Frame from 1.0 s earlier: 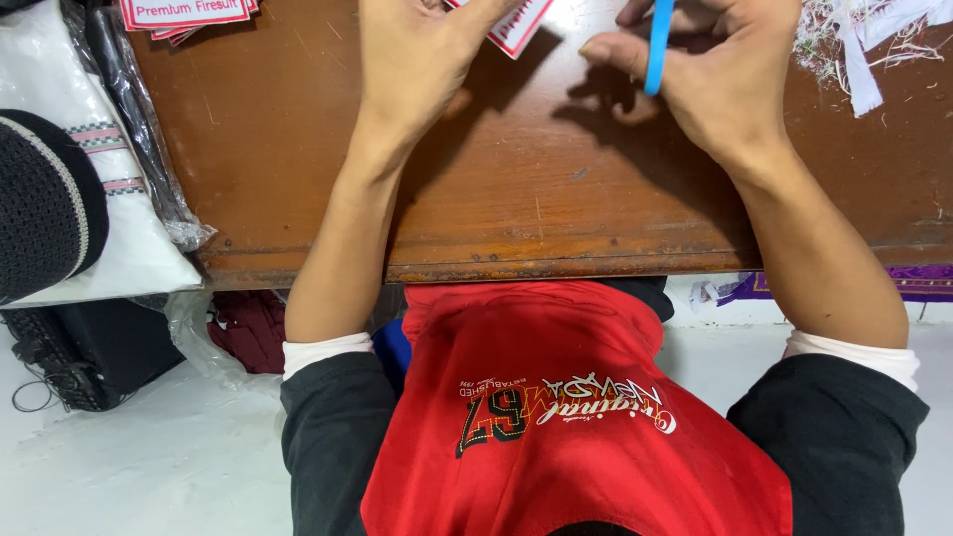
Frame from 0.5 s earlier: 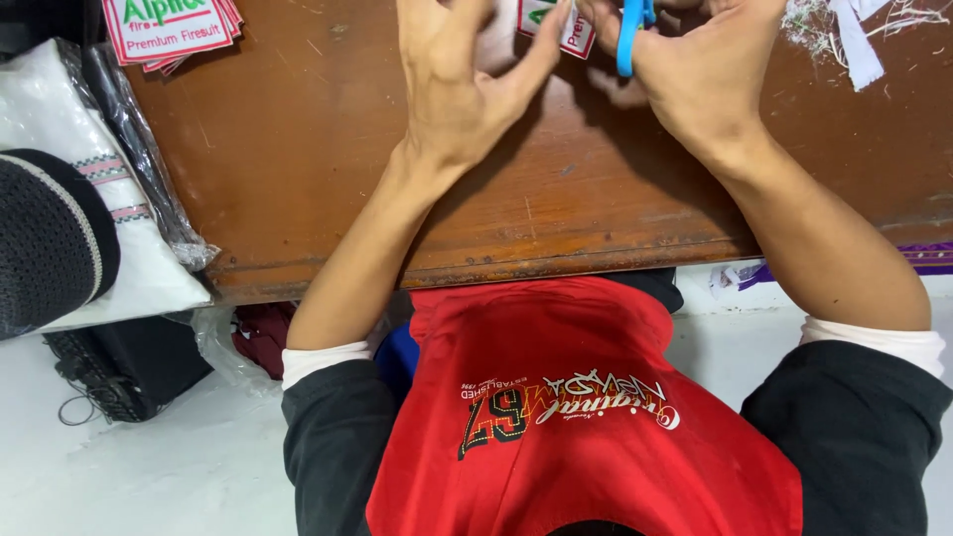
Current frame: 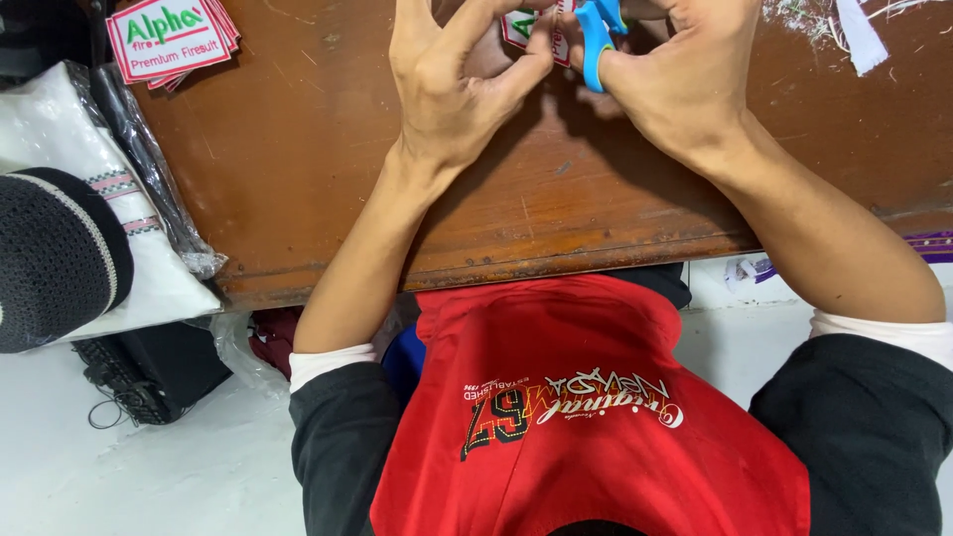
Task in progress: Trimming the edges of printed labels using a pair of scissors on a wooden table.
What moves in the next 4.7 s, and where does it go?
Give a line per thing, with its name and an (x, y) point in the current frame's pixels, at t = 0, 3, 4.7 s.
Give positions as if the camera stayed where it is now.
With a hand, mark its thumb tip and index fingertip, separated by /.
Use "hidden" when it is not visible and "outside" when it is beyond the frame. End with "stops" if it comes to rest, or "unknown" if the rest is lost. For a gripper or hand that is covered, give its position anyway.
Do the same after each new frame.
blue-handled scissors: hidden (584, 61) outside
red-bordered white Alpha label: (539, 27) (508, 13) outside
left hand: (533, 24)/(529, 1) (481, 0)/(464, 7) (492, 21)/outside

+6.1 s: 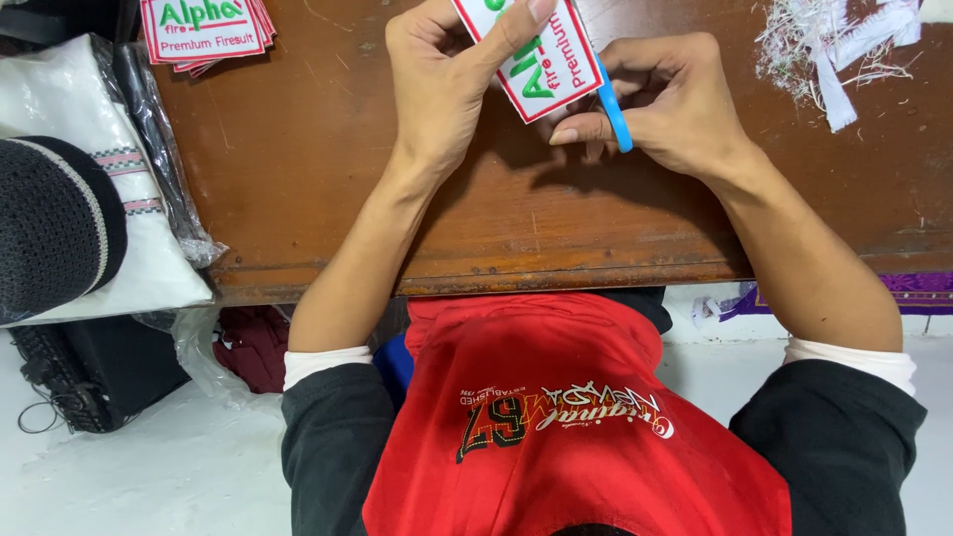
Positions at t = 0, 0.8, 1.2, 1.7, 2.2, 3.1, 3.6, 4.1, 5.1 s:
blue-handled scissors: (605, 89) (635, 38) (688, 32) (680, 35) (703, 33) (694, 36) (698, 38) (693, 31) (701, 28)
red-bordered white Alpha label: (529, 42) (523, 31) (535, 35) (586, 26) (600, 20) (597, 22) (601, 23) (595, 20) (603, 14)
left hand: (541, 7)/(530, 43) (509, 0)/(505, 16) (532, 10)/(522, 11) (575, 52)/(562, 18) outside/(529, 11) (539, 15)/(544, 23) outside/(508, 2) outside/(515, 22) outside/(527, 9)
right hand: (558, 142)/(568, 107) (575, 77)/(605, 67) (615, 30)/(641, 37) (604, 34)/(641, 27) (620, 11)/(704, 23) (612, 15)/(668, 18) (613, 15)/(668, 10) (611, 22)/(650, 18) (616, 14)/(663, 12)

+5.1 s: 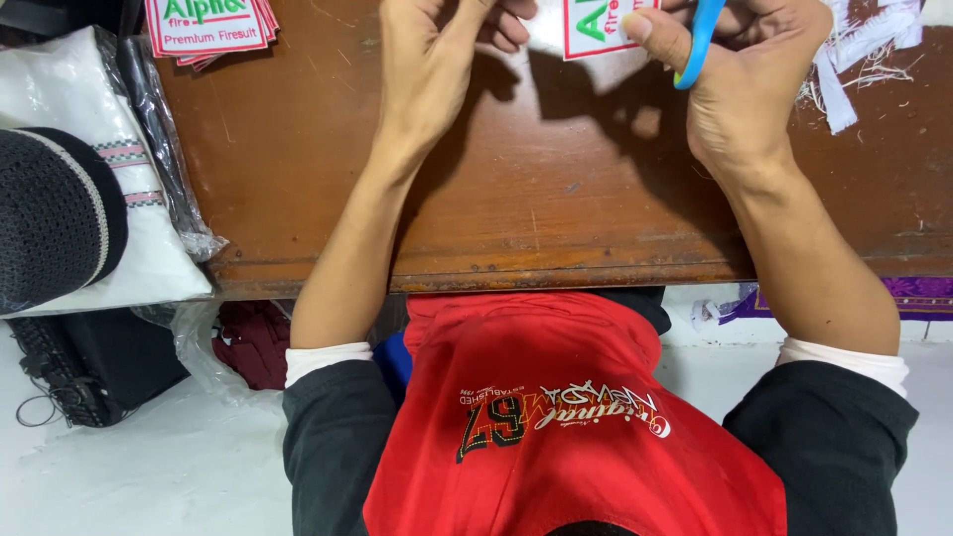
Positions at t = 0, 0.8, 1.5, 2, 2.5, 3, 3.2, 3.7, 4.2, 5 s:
blue-handled scissors: (703, 30) (713, 23) (644, 50) (608, 68) (593, 85) (592, 81) stops
red-bordered white Alpha label: (606, 15) (611, 15) (574, 85) (523, 21) (511, 14) (514, 21) (513, 22) (513, 23) (523, 30) (522, 31)
left hand: outside/(531, 9) outside/(512, 14) (583, 134)/(585, 79) (533, 13)/outside (534, 10)/outside (536, 9)/outside (533, 9)/outside (531, 8)/outside (542, 14)/(504, 0) (543, 15)/(507, 3)
right hand: (619, 15)/(665, 13) (628, 15)/(681, 5) (587, 107)/(590, 92) (568, 146)/(576, 100) (558, 167)/(564, 130) (554, 161)/(569, 130) (555, 159)/(569, 127) stops

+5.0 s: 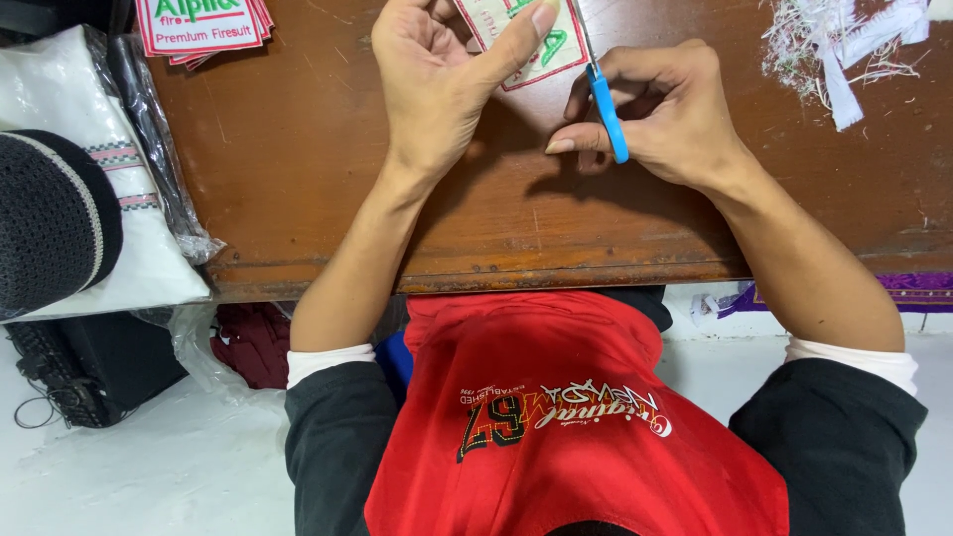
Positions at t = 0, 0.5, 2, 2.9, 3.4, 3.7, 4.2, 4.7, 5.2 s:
blue-handled scissors: (596, 74) (598, 72) (631, 50) (639, 51) (605, 76) stops
red-bordered white Alpha label: (524, 30) (527, 30) (481, 25) (542, 48) (531, 27) (530, 31) (536, 34) stops
left hand: (546, 13)/(508, 0) (550, 14)/(517, 3) (514, 17)/(507, 2) (551, 60)/(545, 22) (541, 16)/(528, 28) (545, 12)/(527, 42) (550, 15)/(536, 36) stops
right hand: (554, 154)/(577, 125) (554, 147)/(577, 122) (564, 104)/(591, 84) (574, 100)/(600, 80) (562, 156)/(581, 118) (556, 159)/(573, 124) (555, 152)/(571, 117) stops

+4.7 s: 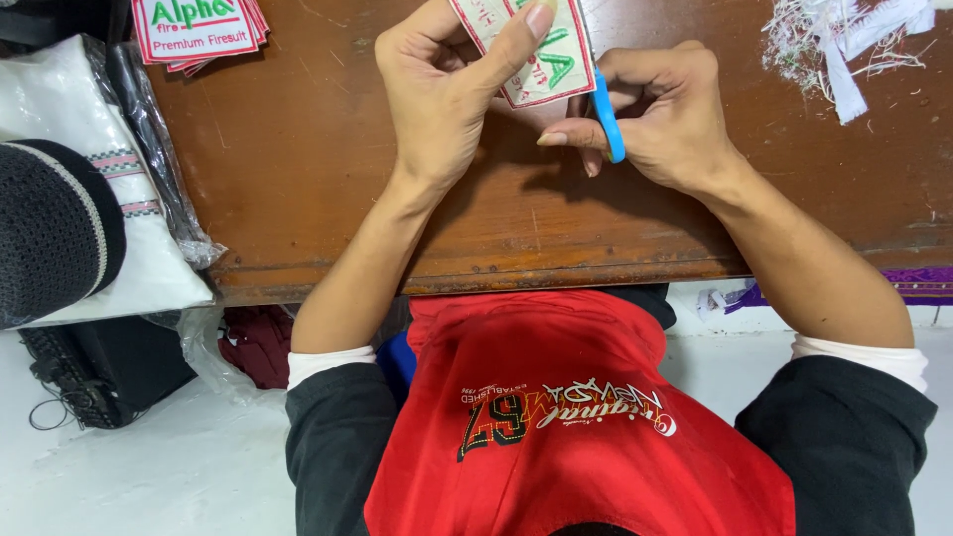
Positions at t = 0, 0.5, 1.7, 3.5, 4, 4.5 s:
blue-handled scissors: (599, 82) (598, 83) (645, 37) (664, 36) (679, 36) (742, 24)
red-bordered white Alpha label: (529, 37) (529, 40) (508, 20) (555, 33) (545, 20) (566, 51)
left hand: (541, 17)/(526, 43) (541, 18)/(527, 43) (516, 10)/(501, 20) (580, 43)/(563, 23) (565, 33)/(553, 5) (552, 57)/(570, 77)
right hand: (550, 149)/(568, 121) (550, 151)/(570, 118) (572, 74)/(598, 78) (588, 50)/(624, 28) (602, 30)/(657, 31) outside/(679, 17)

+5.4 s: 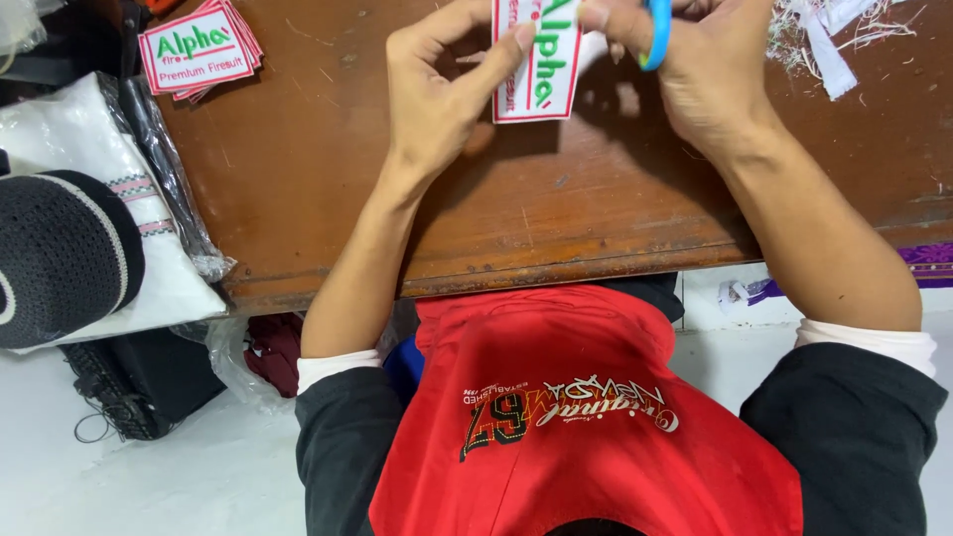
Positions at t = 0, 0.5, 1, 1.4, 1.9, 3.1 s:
blue-handled scissors: (658, 24) outside (667, 7) outside outside (621, 28)
red-bordered white Alpha label: (536, 48) (527, 33) (517, 18) (555, 16) (560, 23) (532, 42)
right hand: (579, 4)/(633, 25) (623, 5)/(611, 2) (581, 11)/(632, 15) (684, 13)/(713, 20) (687, 13)/(718, 9) (554, 33)/(584, 2)

